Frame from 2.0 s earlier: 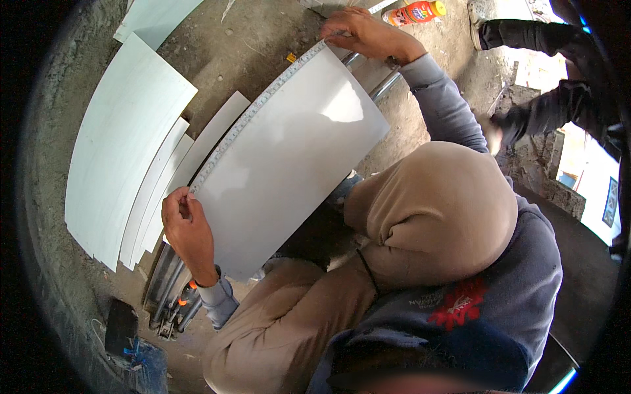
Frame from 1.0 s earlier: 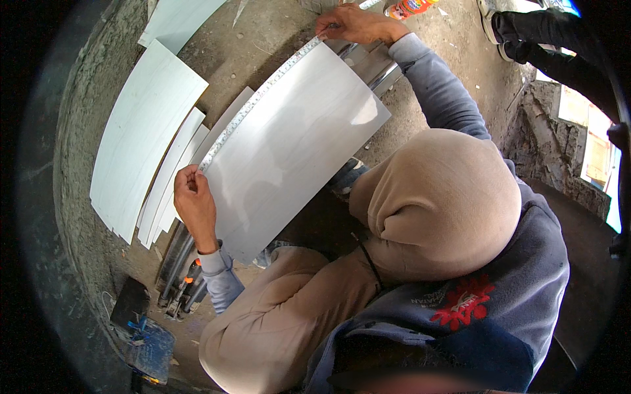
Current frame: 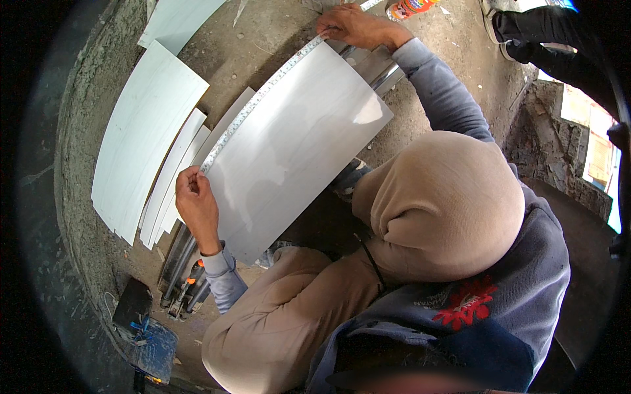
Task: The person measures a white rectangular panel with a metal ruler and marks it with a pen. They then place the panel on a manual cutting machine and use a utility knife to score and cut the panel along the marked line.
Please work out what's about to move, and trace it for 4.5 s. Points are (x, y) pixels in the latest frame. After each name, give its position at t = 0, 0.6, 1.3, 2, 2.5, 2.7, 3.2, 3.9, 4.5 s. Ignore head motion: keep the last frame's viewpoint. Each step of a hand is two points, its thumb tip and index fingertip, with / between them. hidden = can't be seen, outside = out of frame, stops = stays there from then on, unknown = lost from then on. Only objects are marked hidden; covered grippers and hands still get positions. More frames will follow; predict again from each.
thin orange pencil: (333, 29) hidden hidden hidden (335, 0) (334, 1) hidden hidden hidden
left hand: (199, 173)/(198, 169) (199, 173)/(196, 169) (199, 172)/(196, 168) (197, 174)/(196, 172) (193, 176)/(192, 175) (192, 176)/(191, 176) (201, 172)/(200, 171) (205, 175)/(206, 175) (208, 177)/(208, 177)

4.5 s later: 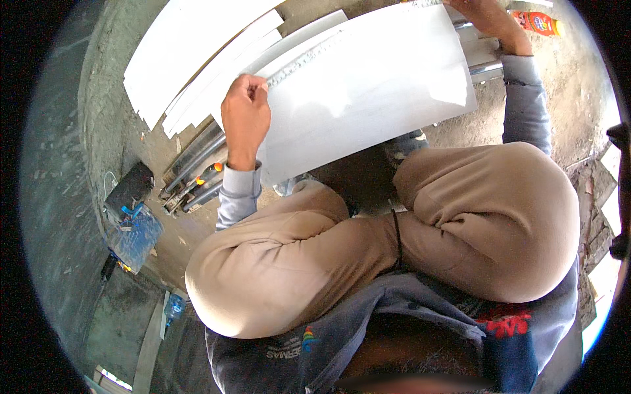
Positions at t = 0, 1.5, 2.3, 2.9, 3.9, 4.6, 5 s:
metal measuring tape strip: (350, 33) (393, 118) (394, 119) (395, 118) (393, 117) (388, 108) (389, 108)
thin orange pencil: hidden (484, 90) (484, 92) (484, 92) (477, 90) (461, 86) (463, 87)
left hand: (261, 83)/(261, 83) (304, 152)/(303, 150) (303, 152)/(301, 150) (302, 151)/(301, 149) (302, 150)/(297, 152) (293, 151)/(288, 151) (293, 153)/(288, 153)
right hand: (449, 1)/outside (476, 92)/(476, 89) (476, 95)/(476, 90) (476, 94)/(475, 90) (474, 92)/(473, 87) (465, 89)/(463, 86) (468, 89)/(463, 86)

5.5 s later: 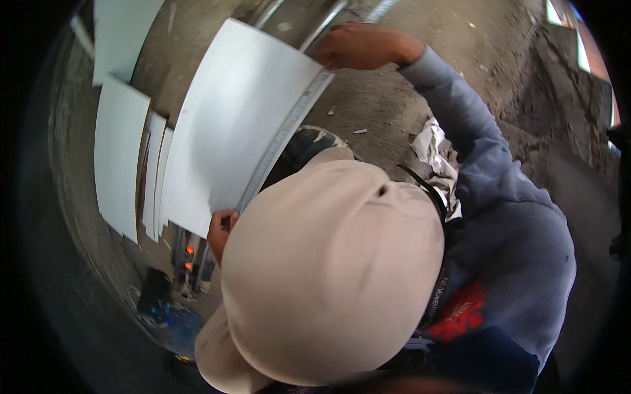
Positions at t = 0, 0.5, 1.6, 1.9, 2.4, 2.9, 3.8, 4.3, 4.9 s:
large white rectangular tile: (235, 120) (235, 120) (235, 120) (235, 120) (235, 120) (242, 139) (134, 227) (130, 242) (179, 298)
metal measuring tape strip: (281, 138) (277, 147) (277, 151) (265, 153) (170, 162) (106, 153) stops
thin orange pencil: (332, 60) (339, 56) (343, 53) (339, 48) hidden hidden hidden hidden hidden
left hand: (234, 212)/(232, 214) (238, 210)/(237, 211) (240, 212)/(239, 212) (224, 213)/(224, 211) (197, 249)/(204, 245) (226, 239)/(233, 225) (178, 313)/(158, 289) (174, 320)/(161, 302) (202, 360)/(206, 352)
right hand: (332, 62)/(331, 59) (339, 60)/(339, 56) (341, 58)/(342, 53) (339, 50)/(338, 44) (138, 65)/(143, 56) (174, 103)/(166, 95) (88, 221)/(104, 201) (112, 247)/(124, 230) (186, 289)/(196, 285)

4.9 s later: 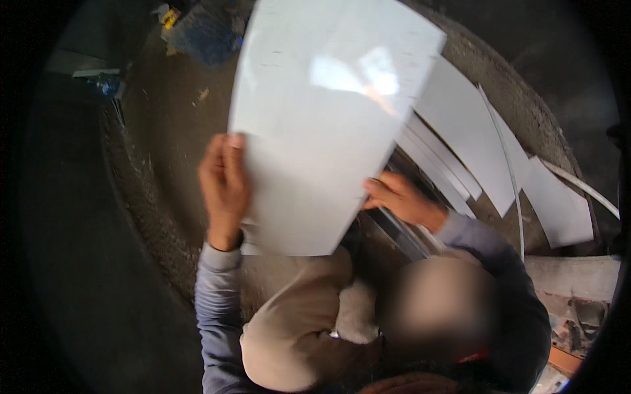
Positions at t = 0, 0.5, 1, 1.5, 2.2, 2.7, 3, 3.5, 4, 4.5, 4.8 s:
large white rectangular tile: (317, 118) (253, 237) (280, 233) (287, 226) (305, 190) (309, 171) (311, 166) (314, 170) stops
left hand: (234, 141)/(244, 152) (199, 235)/(208, 247) (221, 289)/(217, 294) (230, 275)/(241, 275) (238, 228)/(246, 232) (242, 205)/(254, 212) (248, 200)/(256, 206) (250, 201)/(259, 206) (251, 206)/(260, 210) stops
right hand: (366, 181)/(351, 180) (297, 234)/(282, 236) (305, 241)/(300, 242) (317, 232)/(311, 235) (332, 216)/(328, 210) (380, 123)/(380, 117) (377, 127)/(374, 116) (379, 127)/(376, 114) (378, 126)/(375, 115) (374, 127)/(372, 115) (373, 127)/(373, 118)

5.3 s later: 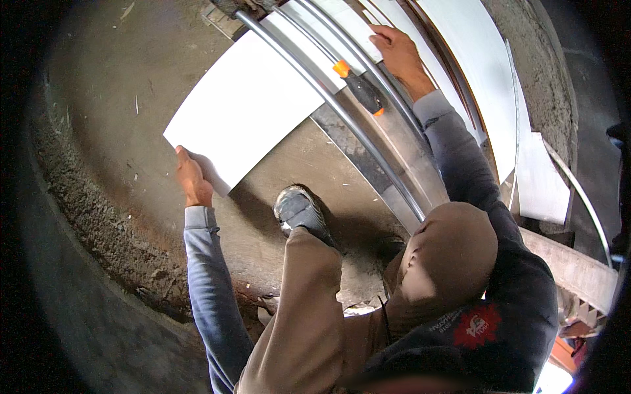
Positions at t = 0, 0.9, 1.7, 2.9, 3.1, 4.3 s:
large white rectangular tile: (264, 87) (267, 89) (259, 126) (352, 170) (368, 187) (387, 187)
left hand: (178, 148)/(189, 151) (189, 145)/(200, 141) (175, 186)/(187, 185) (204, 200)/(223, 193) (216, 191)/(235, 190) (238, 142)/(237, 137)
right hand: (370, 37)/(372, 27) (381, 36)/(381, 25) (368, 119)/(362, 129) (403, 218)/(389, 213) (416, 248)/(402, 240) (463, 219)/(466, 209)

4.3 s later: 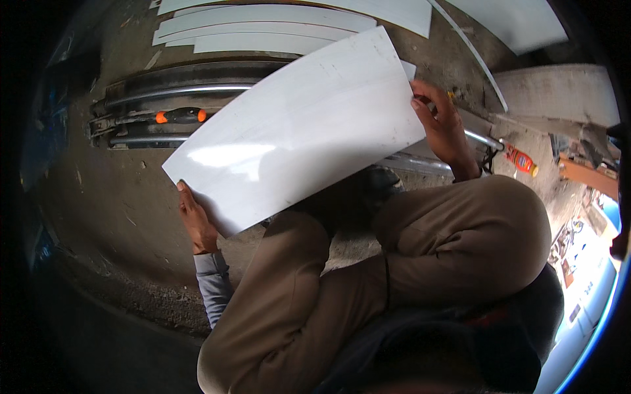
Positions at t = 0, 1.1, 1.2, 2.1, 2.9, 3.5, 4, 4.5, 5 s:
large white rectangular tile: (301, 133) (314, 140) (314, 140) (299, 126) (312, 125) (315, 144) stops
metal measuring tape strip: (468, 44) (272, 27) (193, 103) hidden (216, 170) (251, 163) (275, 162) (231, 146) (229, 153)
left hand: (180, 187)/(191, 179) (191, 150)/(216, 90) (123, 126)/(176, 38) unknown
right hand: (416, 104)/(414, 91) (412, 139)/(401, 137) (366, 181)/(352, 174) (417, 69)/(413, 60) (417, 70)/(412, 62) (375, 83)/(360, 74) (384, 96)/(382, 90) (360, 65)/(361, 58) (362, 65)/(363, 55)

